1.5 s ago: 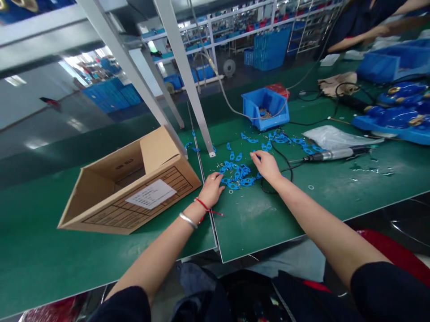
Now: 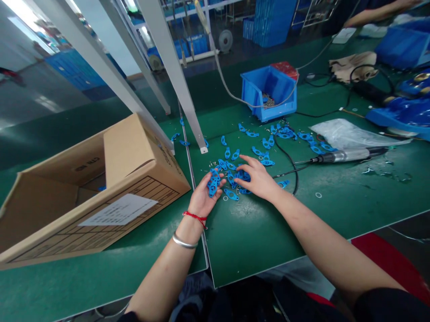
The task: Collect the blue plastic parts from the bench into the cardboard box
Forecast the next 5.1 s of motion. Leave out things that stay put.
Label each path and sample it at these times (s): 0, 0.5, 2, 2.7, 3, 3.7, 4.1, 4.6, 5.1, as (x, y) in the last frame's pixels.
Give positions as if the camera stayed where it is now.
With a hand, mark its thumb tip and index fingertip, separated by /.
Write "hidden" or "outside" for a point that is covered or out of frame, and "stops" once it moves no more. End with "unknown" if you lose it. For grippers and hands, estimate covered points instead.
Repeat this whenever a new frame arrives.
handful of blue plastic parts: (214, 182) (216, 184) (215, 188) (222, 187) (222, 192) (225, 194) (212, 188) (223, 188) (223, 189)
left hand: (214, 174)/(218, 170) (217, 178)/(219, 173) (219, 180)/(220, 178) (215, 175)/(229, 177) (220, 178)/(230, 175) (229, 183)/(234, 178) (214, 176)/(219, 175) (222, 179)/(227, 173) (216, 176)/(230, 173)
right hand: (237, 179)/(238, 171) (243, 179)/(242, 174) (242, 183)/(240, 173) (244, 171)/(242, 167) (239, 183)/(236, 173) (237, 184)/(236, 183) (239, 200)/(237, 195) (235, 188)/(233, 185) (254, 183)/(251, 172)

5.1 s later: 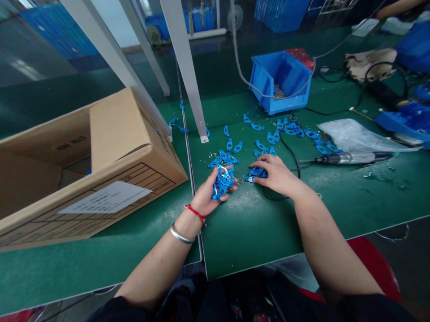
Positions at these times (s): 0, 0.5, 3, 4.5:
open cardboard box: (89, 173) (89, 173) (29, 173) (8, 185)
left hand: (217, 168)/(231, 167) (224, 174)/(237, 173) (27, 193)/outside unknown
right hand: (255, 179)/(253, 167) (246, 175)/(244, 165) (249, 170)/(246, 167) (238, 170)/(235, 168)

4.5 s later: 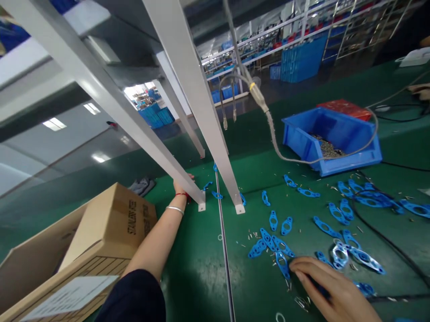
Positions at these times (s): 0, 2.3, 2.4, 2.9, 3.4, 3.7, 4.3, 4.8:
handful of blue plastic parts: hidden (220, 220) (225, 244) (254, 293) (256, 298) (257, 300) (255, 295) (262, 296)
right hand: (300, 278)/(291, 269) (308, 273)/(298, 263) (308, 272)/(300, 257) (295, 262)/(292, 257) (281, 314)/(271, 298) (274, 321)/(266, 312) (287, 278)/(285, 268) (282, 308)/(276, 296)

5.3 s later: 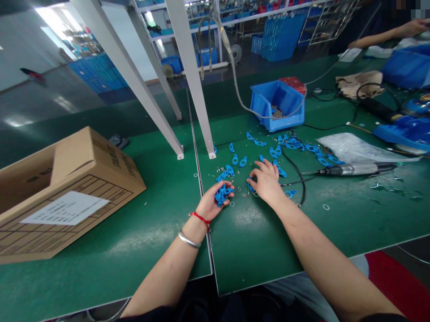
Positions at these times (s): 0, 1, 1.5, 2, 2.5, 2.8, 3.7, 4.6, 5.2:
handful of blue plastic parts: (222, 194) (217, 193) (222, 191) (222, 192) (222, 192) (222, 193) (170, 179) hidden hidden
silver electric screwdriver: (356, 169) (356, 169) (356, 169) (356, 169) (356, 169) (356, 169) (356, 169) (356, 169) (367, 169)
left hand: (224, 183)/(230, 184) (219, 182)/(222, 182) (218, 178)/(229, 182) (222, 181)/(228, 180) (221, 182)/(228, 181) (221, 182)/(228, 182) (143, 168)/(172, 163) unknown
right hand: (249, 178)/(252, 178) (236, 181)/(232, 174) (232, 186)/(228, 181) (235, 184)/(230, 180) (234, 185)/(230, 179) (236, 182)/(235, 181) (240, 184)/(238, 179) (258, 168)/(252, 165) (324, 166)/(323, 165)

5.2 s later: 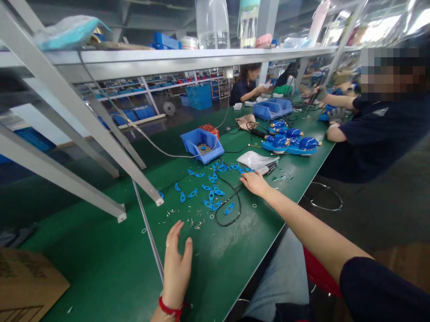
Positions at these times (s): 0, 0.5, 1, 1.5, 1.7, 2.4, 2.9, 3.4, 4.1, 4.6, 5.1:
handful of blue plastic parts: (245, 170) (239, 171) (234, 175) (227, 180) (206, 206) (187, 241) (191, 238) (189, 241) stops
left hand: (188, 239)/(183, 223) (192, 241)/(195, 231) (194, 239)/(198, 231) (192, 238)/(197, 234) (184, 234)/(195, 230) (182, 234)/(191, 230) (180, 233)/(193, 229) (187, 237)/(193, 229) (180, 233)/(193, 229) stops
right hand: (241, 179)/(242, 178) (239, 174)/(240, 167) (233, 170)/(235, 168) (223, 175)/(224, 179) (200, 197)/(203, 204) (215, 210)/(214, 207) (201, 226)/(201, 224) (214, 207)/(215, 203) (196, 220)/(193, 216) (196, 206)/(195, 206) (207, 199)/(206, 195)

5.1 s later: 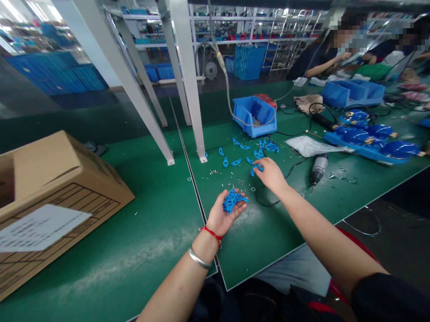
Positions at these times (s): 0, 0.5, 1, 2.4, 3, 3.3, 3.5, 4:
right hand: (255, 171)/(253, 167) (247, 179)/(243, 177) (252, 171)/(250, 166) (234, 181)/(230, 181) (236, 185)/(233, 183) (250, 163)/(248, 159) (259, 157)/(257, 157) (233, 187)/(230, 186)

